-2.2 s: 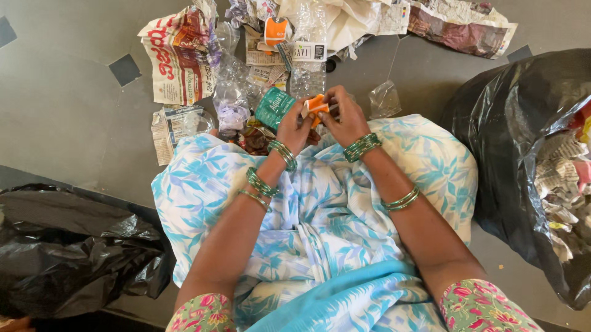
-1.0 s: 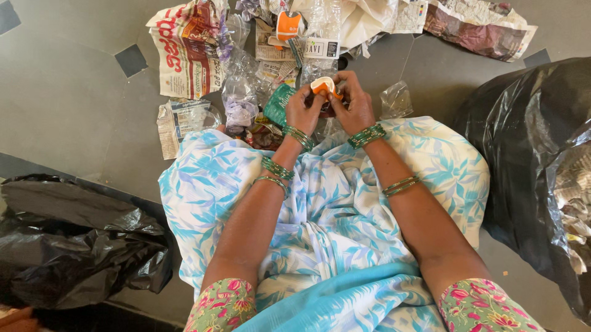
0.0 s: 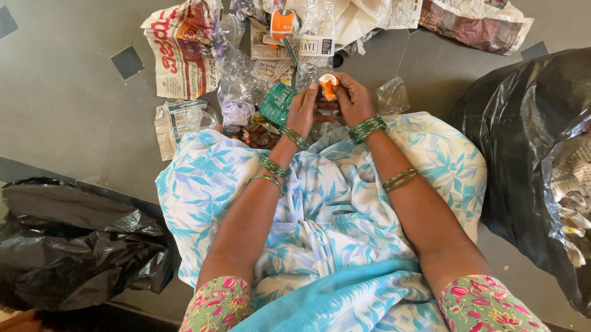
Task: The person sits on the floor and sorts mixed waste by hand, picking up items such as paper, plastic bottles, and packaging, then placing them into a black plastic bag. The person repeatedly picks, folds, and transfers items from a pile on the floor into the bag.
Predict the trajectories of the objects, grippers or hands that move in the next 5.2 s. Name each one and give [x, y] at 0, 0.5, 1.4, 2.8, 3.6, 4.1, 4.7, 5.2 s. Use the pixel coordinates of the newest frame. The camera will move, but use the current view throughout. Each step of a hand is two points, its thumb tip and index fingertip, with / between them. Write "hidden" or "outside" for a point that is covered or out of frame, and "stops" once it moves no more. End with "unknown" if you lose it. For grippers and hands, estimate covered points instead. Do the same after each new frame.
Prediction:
left hand: [313, 84]/[327, 89] [320, 86]/[329, 88] [331, 93]/[332, 79] [324, 85]/[324, 92] [323, 85]/[322, 80] [321, 86]/[321, 83] [319, 92]/[316, 88] [317, 91]/[322, 92]
right hand: [337, 86]/[329, 75] [330, 92]/[316, 73] [333, 86]/[326, 69] [322, 94]/[327, 81] [326, 97]/[319, 91] [325, 97]/[316, 87] [327, 94]/[323, 98] [326, 95]/[326, 100]

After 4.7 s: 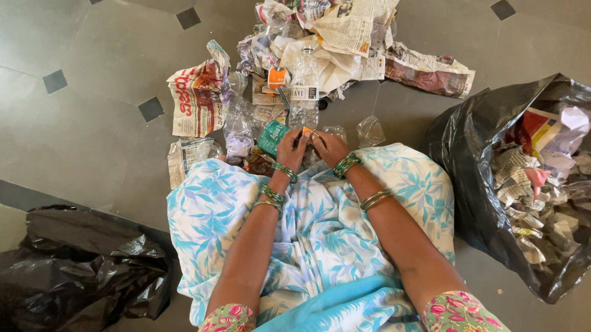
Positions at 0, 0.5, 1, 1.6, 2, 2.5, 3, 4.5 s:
left hand: [307, 133]/[305, 131] [305, 133]/[309, 134] [305, 131]/[307, 133] [303, 131]/[309, 141] [302, 131]/[307, 142] [301, 130]/[307, 147] [304, 133]/[311, 139] [309, 135]/[313, 140]

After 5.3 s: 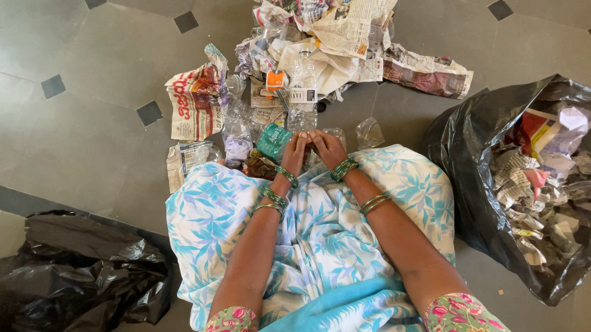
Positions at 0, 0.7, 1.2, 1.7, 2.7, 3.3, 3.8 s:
crushed orange and white paper cup: [307, 137] [308, 137] [309, 136] [310, 135] [489, 149] [505, 197] hidden
black plastic bag filled with paper waste: [516, 184] [516, 184] [516, 184] [516, 184] [516, 184] [548, 188] [556, 192]
left hand: [303, 135]/[308, 142] [303, 133]/[306, 142] [300, 133]/[307, 137] [302, 133]/[306, 137] [449, 172]/[451, 141] [469, 213]/[479, 212] [490, 216]/[509, 208]
right hand: [313, 133]/[311, 143] [312, 132]/[309, 134] [308, 137]/[313, 143] [310, 138]/[316, 138] [489, 168]/[499, 163] [496, 209]/[517, 168] [490, 201]/[498, 173]

